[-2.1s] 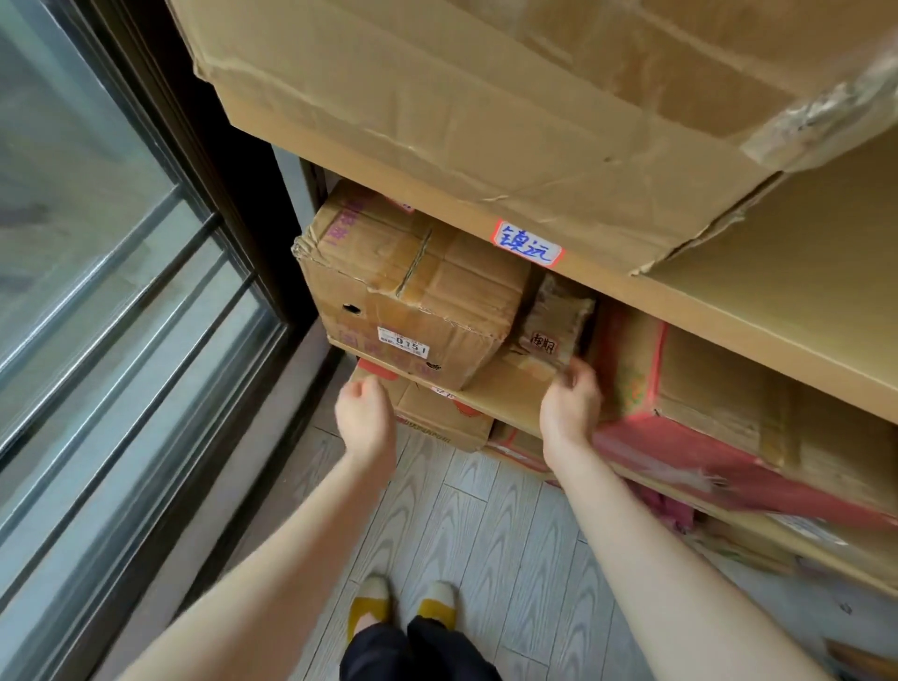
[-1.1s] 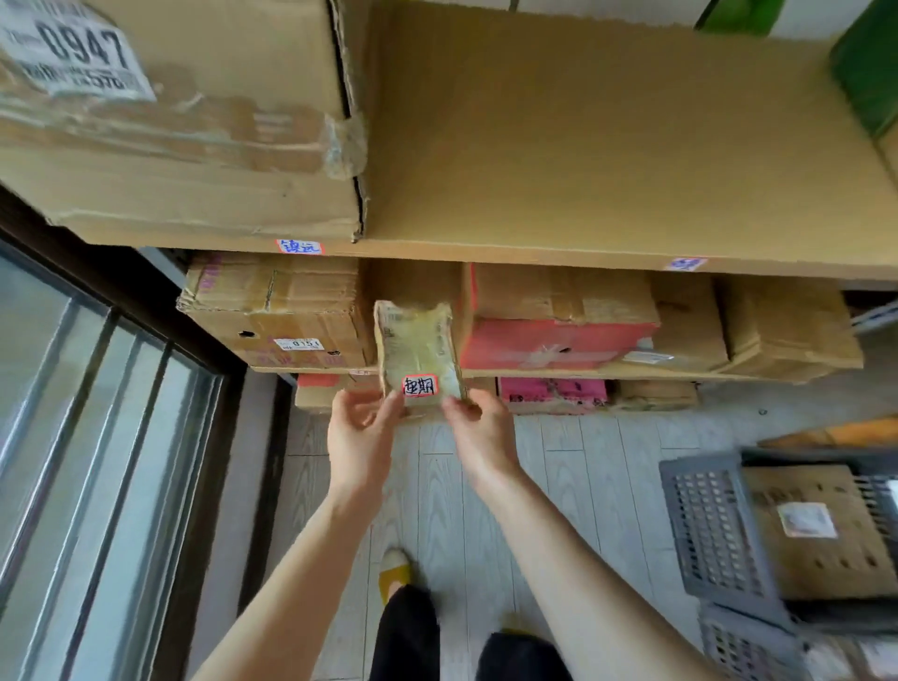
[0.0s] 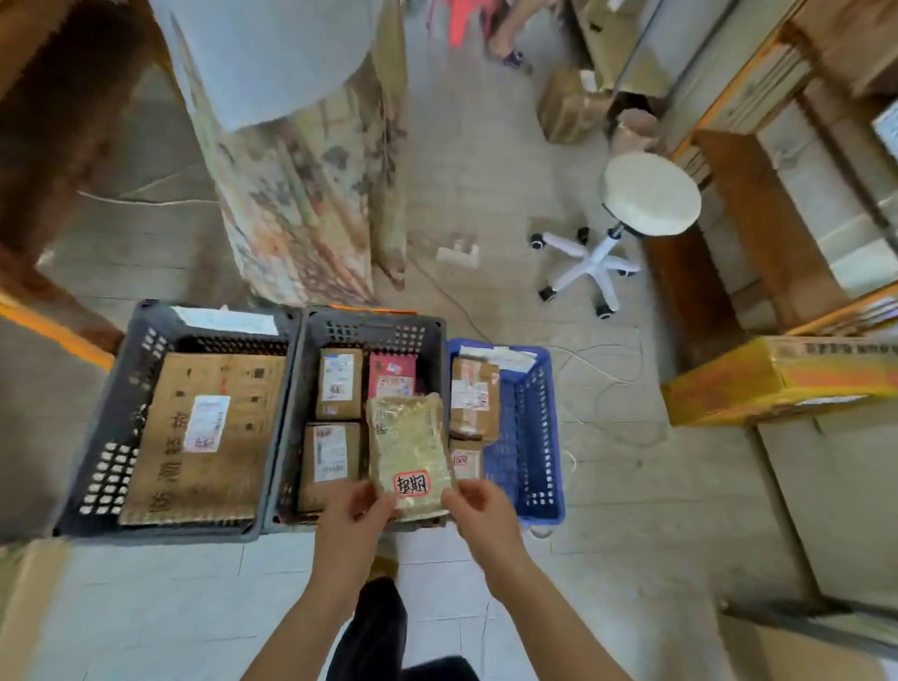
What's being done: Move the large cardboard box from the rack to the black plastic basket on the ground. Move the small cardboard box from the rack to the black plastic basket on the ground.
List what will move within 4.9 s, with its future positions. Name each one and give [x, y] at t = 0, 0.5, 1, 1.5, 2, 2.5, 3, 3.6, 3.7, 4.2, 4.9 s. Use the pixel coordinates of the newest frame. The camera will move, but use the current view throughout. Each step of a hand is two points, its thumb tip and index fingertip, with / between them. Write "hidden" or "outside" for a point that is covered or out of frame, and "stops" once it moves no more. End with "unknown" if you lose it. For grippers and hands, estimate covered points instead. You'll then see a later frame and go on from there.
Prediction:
small yellowish taped parcel: [410, 455] [491, 464] [470, 463] [454, 457] stops
left hand: [396, 491]/[396, 486] [484, 478]/[475, 475] [471, 476]/[463, 484] [332, 450]/[336, 453] unknown
right hand: [444, 491]/[445, 489] [505, 491]/[518, 491] [482, 491]/[481, 493] [379, 400]/[381, 409] unknown

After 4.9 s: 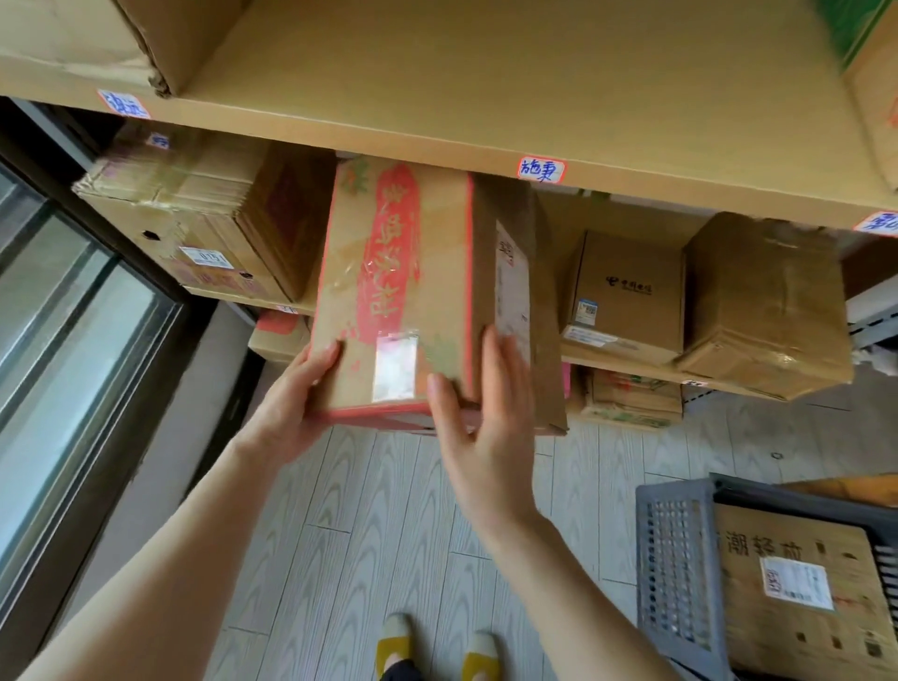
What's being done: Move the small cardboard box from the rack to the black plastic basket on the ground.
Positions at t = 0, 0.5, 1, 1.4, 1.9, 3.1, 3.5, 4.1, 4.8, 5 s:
large cardboard box with red sides: [435, 295] [424, 304] [409, 412] [651, 535] outside [891, 628] [877, 606] stops
small flat cardboard box with black logo: [627, 295] [627, 295] [627, 295] [627, 295] [627, 295] [627, 295] [627, 295] [631, 291] [589, 271] [602, 268]
left hand: [340, 341]/[360, 337] [291, 324]/[294, 303] [232, 386]/[251, 408] [645, 532]/[630, 515] outside [847, 513]/[845, 534] [731, 443]/[741, 462] [577, 315]/[556, 315] [597, 298]/[544, 270] [634, 325]/[596, 286]
right hand: [428, 369]/[477, 326] [517, 344]/[519, 373] [534, 501]/[531, 517] outside outside outside [827, 466]/[812, 473] [675, 348]/[685, 353] [634, 300]/[637, 300] [617, 267]/[620, 266]

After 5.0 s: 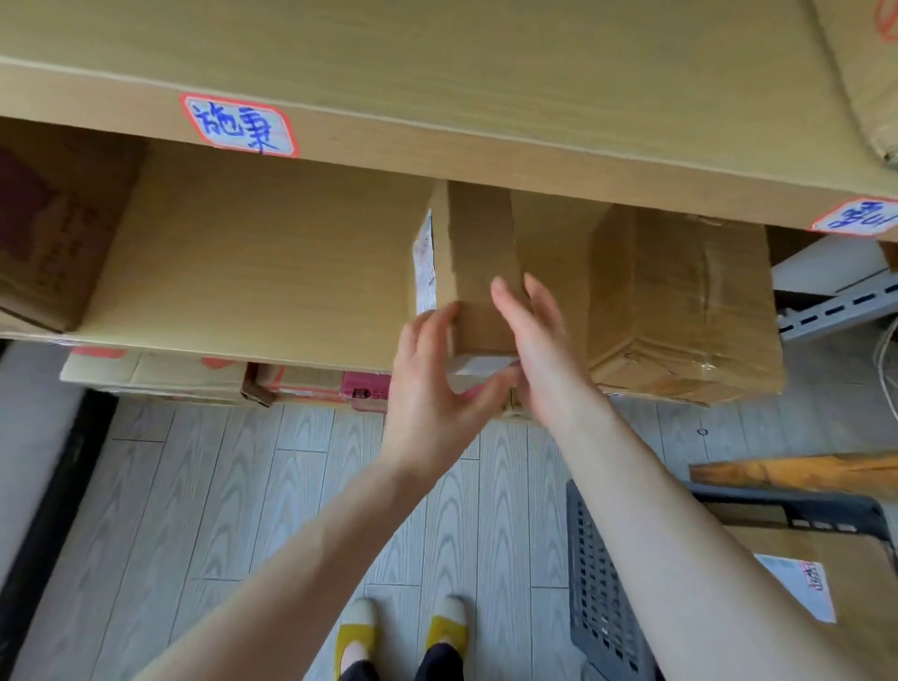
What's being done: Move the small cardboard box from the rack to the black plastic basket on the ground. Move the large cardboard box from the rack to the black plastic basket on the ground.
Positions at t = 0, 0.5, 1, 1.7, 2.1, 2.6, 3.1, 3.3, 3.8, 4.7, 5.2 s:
small flat cardboard box with black logo: [470, 274] [444, 305] [505, 390] outside outside outside outside outside outside hidden hidden
left hand: [509, 363]/[461, 302] [400, 342]/[378, 357] [449, 399]/[423, 424] outside outside outside outside outside outside [665, 386]/[628, 376] [634, 351]/[627, 355]
right hand: [488, 274]/[501, 266] [533, 334]/[505, 322] [595, 431]/[588, 406] outside outside outside outside outside outside [824, 417]/[815, 410] [762, 382]/[759, 390]

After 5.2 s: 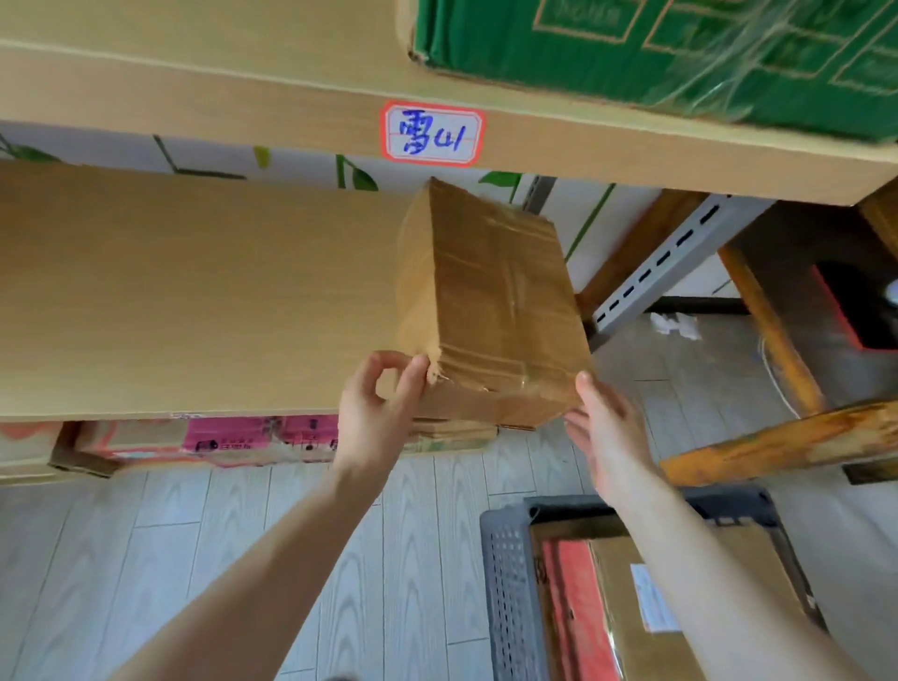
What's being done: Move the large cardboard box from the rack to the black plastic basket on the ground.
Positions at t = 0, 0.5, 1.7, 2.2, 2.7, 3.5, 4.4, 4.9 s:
plain brown taped cardboard box: [491, 309] [480, 301] [514, 296] [459, 326] stops
small cardboard box with green and red print: [456, 438] [456, 438] [456, 438] [456, 438] [438, 409] [426, 467] [436, 428] [446, 414]
left hand: [419, 352]/[418, 358] [451, 326]/[452, 360] [440, 345]/[442, 321] [403, 468]/[412, 478] [399, 428]/[399, 436] [398, 450]/[416, 458] [390, 449]/[373, 425] [408, 429]/[392, 409]
right hand: [577, 373]/[576, 383] [530, 318]/[497, 330] [586, 370]/[569, 363] [512, 465]/[501, 473] [485, 427]/[490, 430] [449, 451]/[442, 443] [486, 455]/[487, 445] [501, 441]/[490, 436]

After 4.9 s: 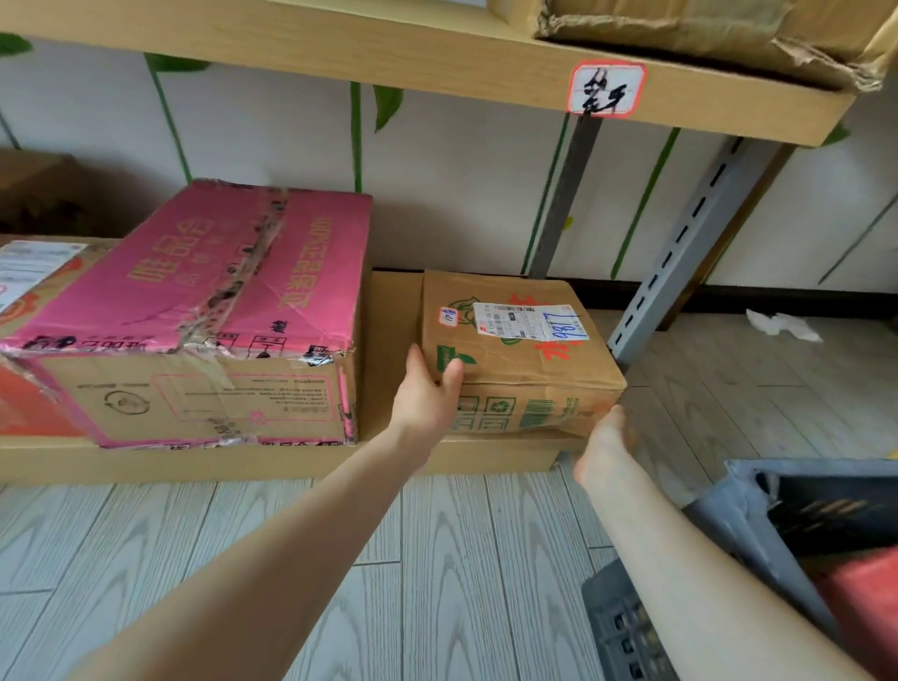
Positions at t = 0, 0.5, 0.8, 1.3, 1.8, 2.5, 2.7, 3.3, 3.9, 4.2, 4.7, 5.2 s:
large pink cardboard box: [210, 309] [210, 309] [167, 305] [182, 286] [141, 304] [213, 321] [229, 326] [248, 287] [260, 291] [271, 303] [291, 329] [291, 329]
small orange-and-brown box labeled 6251: [35, 330] [35, 330] [35, 330] [35, 330] [35, 330] [35, 330] [35, 330] [35, 330] [35, 330] [35, 330] [35, 330] [2, 328]
left hand: [456, 353]/[424, 339] [184, 340]/[210, 334] [62, 314]/[78, 296] [5, 278]/[34, 229] [7, 291]/[7, 203] [68, 370]/[75, 381] [65, 396]/[94, 442] [17, 413]/[32, 394] [104, 297]/[105, 324] [120, 300]/[124, 327] outside outside
right hand: [616, 406]/[588, 413] [479, 419]/[463, 398] [328, 326]/[346, 316] [357, 344]/[366, 360] [327, 376]/[341, 375] [365, 325]/[345, 324] [401, 391]/[349, 366] [376, 486]/[361, 483] [368, 408]/[372, 404] [383, 404]/[379, 409] outside [4, 319]/[66, 342]

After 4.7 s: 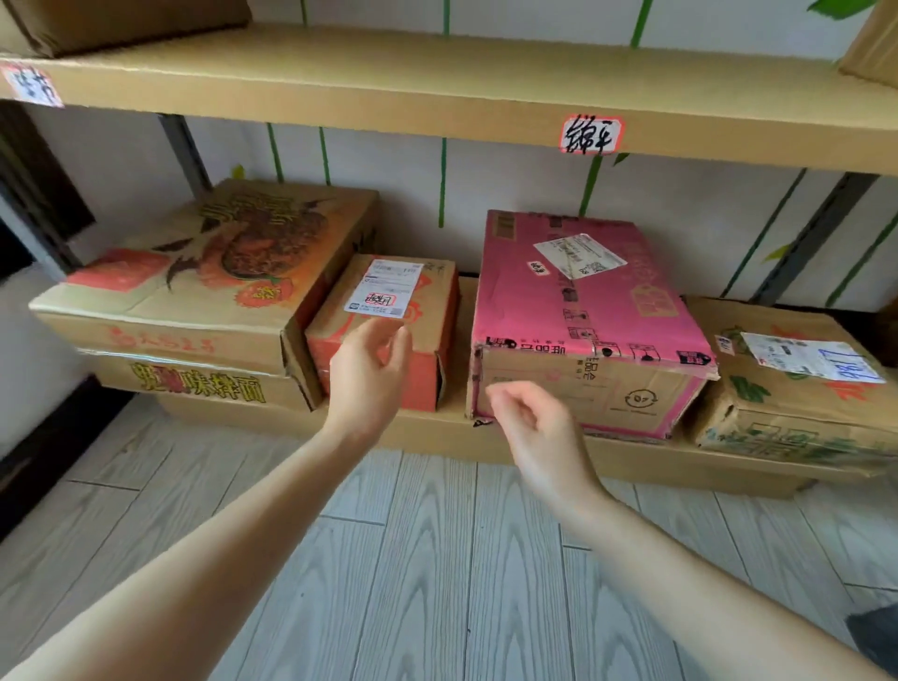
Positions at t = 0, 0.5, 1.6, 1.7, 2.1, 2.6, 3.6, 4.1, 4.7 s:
small orange-and-brown box labeled 6251: [389, 323] [383, 323] [482, 186] [734, 116] hidden hidden hidden hidden hidden
left hand: [400, 324]/[402, 323] [338, 308]/[318, 322] [337, 175]/[334, 212] [495, 111]/[491, 150] unknown
right hand: [492, 388]/[478, 385] [422, 320]/[438, 339] [615, 238]/[596, 277] outside unknown

